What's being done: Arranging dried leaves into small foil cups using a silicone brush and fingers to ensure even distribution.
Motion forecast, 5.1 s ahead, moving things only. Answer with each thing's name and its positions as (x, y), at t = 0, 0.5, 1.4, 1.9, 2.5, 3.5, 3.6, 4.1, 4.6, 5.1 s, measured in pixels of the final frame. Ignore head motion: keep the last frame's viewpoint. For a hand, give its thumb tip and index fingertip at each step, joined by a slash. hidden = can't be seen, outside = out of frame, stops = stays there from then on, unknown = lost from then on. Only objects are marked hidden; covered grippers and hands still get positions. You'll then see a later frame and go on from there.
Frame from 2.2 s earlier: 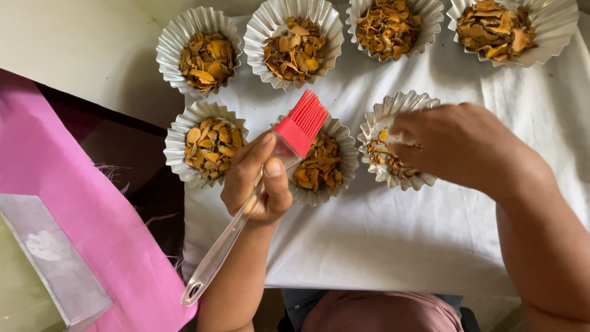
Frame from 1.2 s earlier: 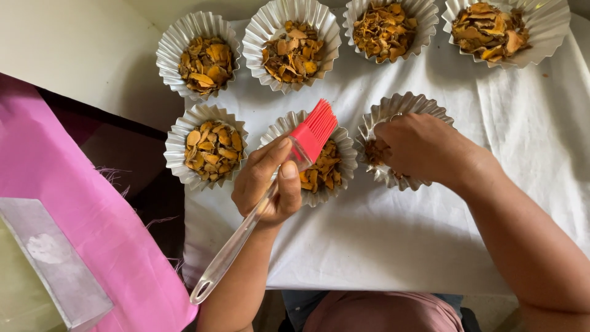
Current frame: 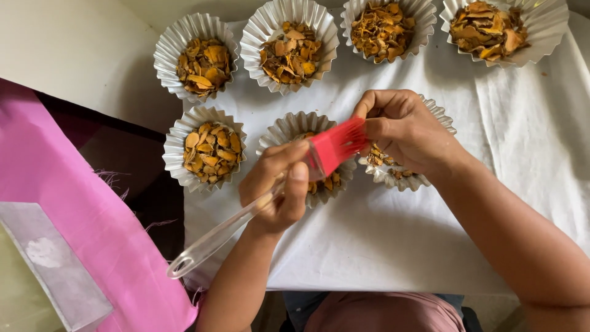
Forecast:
red silicone brush with clear handle: (277, 191) (246, 188) (246, 189) (247, 187) (231, 184) (231, 184) (230, 186) (230, 186) (234, 186) (250, 196)
left hand: (298, 168)/(302, 148) (248, 168)/(247, 145) (260, 166)/(254, 145) (259, 164)/(253, 143) (253, 154)/(259, 136) (246, 156)/(245, 138) (246, 156)/(245, 139) (247, 155)/(247, 139) (257, 154)/(258, 138) (277, 169)/(278, 152)
right hand: (359, 130)/(355, 126) (317, 172)/(316, 167) (412, 142)/(408, 153) (410, 143)/(409, 153) (337, 137)/(338, 128) (421, 161)/(412, 159) (414, 150)/(404, 150) (383, 162)/(389, 145) (390, 148)/(391, 154) (358, 144)/(351, 134)

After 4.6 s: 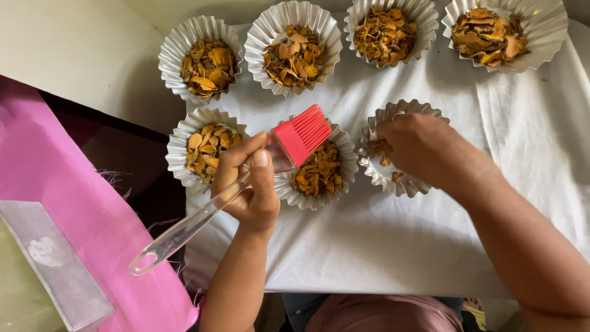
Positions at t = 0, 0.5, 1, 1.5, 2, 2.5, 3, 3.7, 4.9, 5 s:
red silicone brush with clear handle: (239, 186) (255, 196) (242, 181) (236, 186) (243, 187) (245, 189) (244, 189) (247, 192) (251, 190) (260, 193)
left hand: (262, 155)/(263, 139) (282, 170)/(283, 153) (277, 149)/(285, 137) (261, 144)/(262, 130) (270, 147)/(268, 133) (272, 147)/(271, 133) (273, 148)/(270, 134) (276, 148)/(275, 135) (282, 165)/(284, 149) (293, 167)/(297, 151)
right hand: (391, 151)/(392, 157) (361, 146)/(354, 136) (341, 158)/(338, 146) (344, 160)/(328, 151) (420, 155)/(406, 152) (418, 156)/(393, 140) (392, 136)/(407, 151) (393, 179)/(397, 146) (366, 140)/(354, 136) (355, 143)/(345, 143)

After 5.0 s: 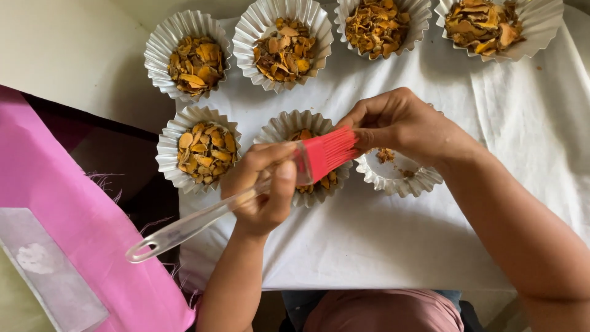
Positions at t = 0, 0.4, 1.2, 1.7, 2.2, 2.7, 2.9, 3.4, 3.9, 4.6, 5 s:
red silicone brush with clear handle: (251, 194) (235, 195) (235, 194) (235, 194) (237, 194) (238, 197) (238, 197) (237, 196) (247, 195) (227, 194) (232, 195)
left hand: (284, 166)/(287, 149) (266, 161)/(267, 149) (263, 155)/(260, 141) (263, 156)/(260, 142) (264, 151)/(266, 140) (267, 151)/(269, 139) (267, 152)/(269, 140) (267, 155)/(266, 142) (280, 163)/(284, 150) (252, 154)/(254, 139) (261, 156)/(260, 141)
right hand: (348, 138)/(337, 139) (335, 149)/(325, 144) (408, 162)/(412, 158) (402, 125)/(408, 138) (399, 150)/(393, 138) (391, 162)/(381, 146) (395, 163)/(385, 153) (405, 138)/(395, 143) (344, 142)/(336, 131) (328, 160)/(319, 147) (412, 144)/(400, 143)

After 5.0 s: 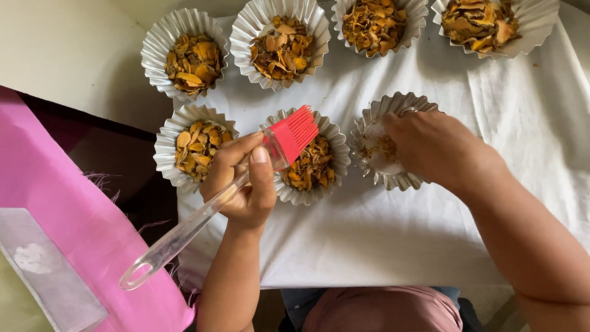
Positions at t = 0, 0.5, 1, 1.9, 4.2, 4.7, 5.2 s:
red silicone brush with clear handle: (230, 191) (228, 191) (232, 191) (223, 187) (201, 161) (197, 142) (252, 109)
fluted foil cup full of dried leaves: (304, 159) (304, 159) (304, 159) (304, 159) (304, 159) (299, 159) (404, 128)
left hand: (259, 151)/(258, 137) (258, 148)/(260, 135) (262, 147)/(264, 135) (256, 146)/(258, 133) (210, 122)/(199, 100) (206, 119)/(196, 88) (269, 95)/(266, 54)
right hand: (410, 140)/(398, 139) (375, 159)/(384, 156) (377, 156)/(380, 158) (325, 144)/(321, 138) (504, 167)/(521, 159) (371, 183)/(352, 173) (443, 161)/(438, 144)

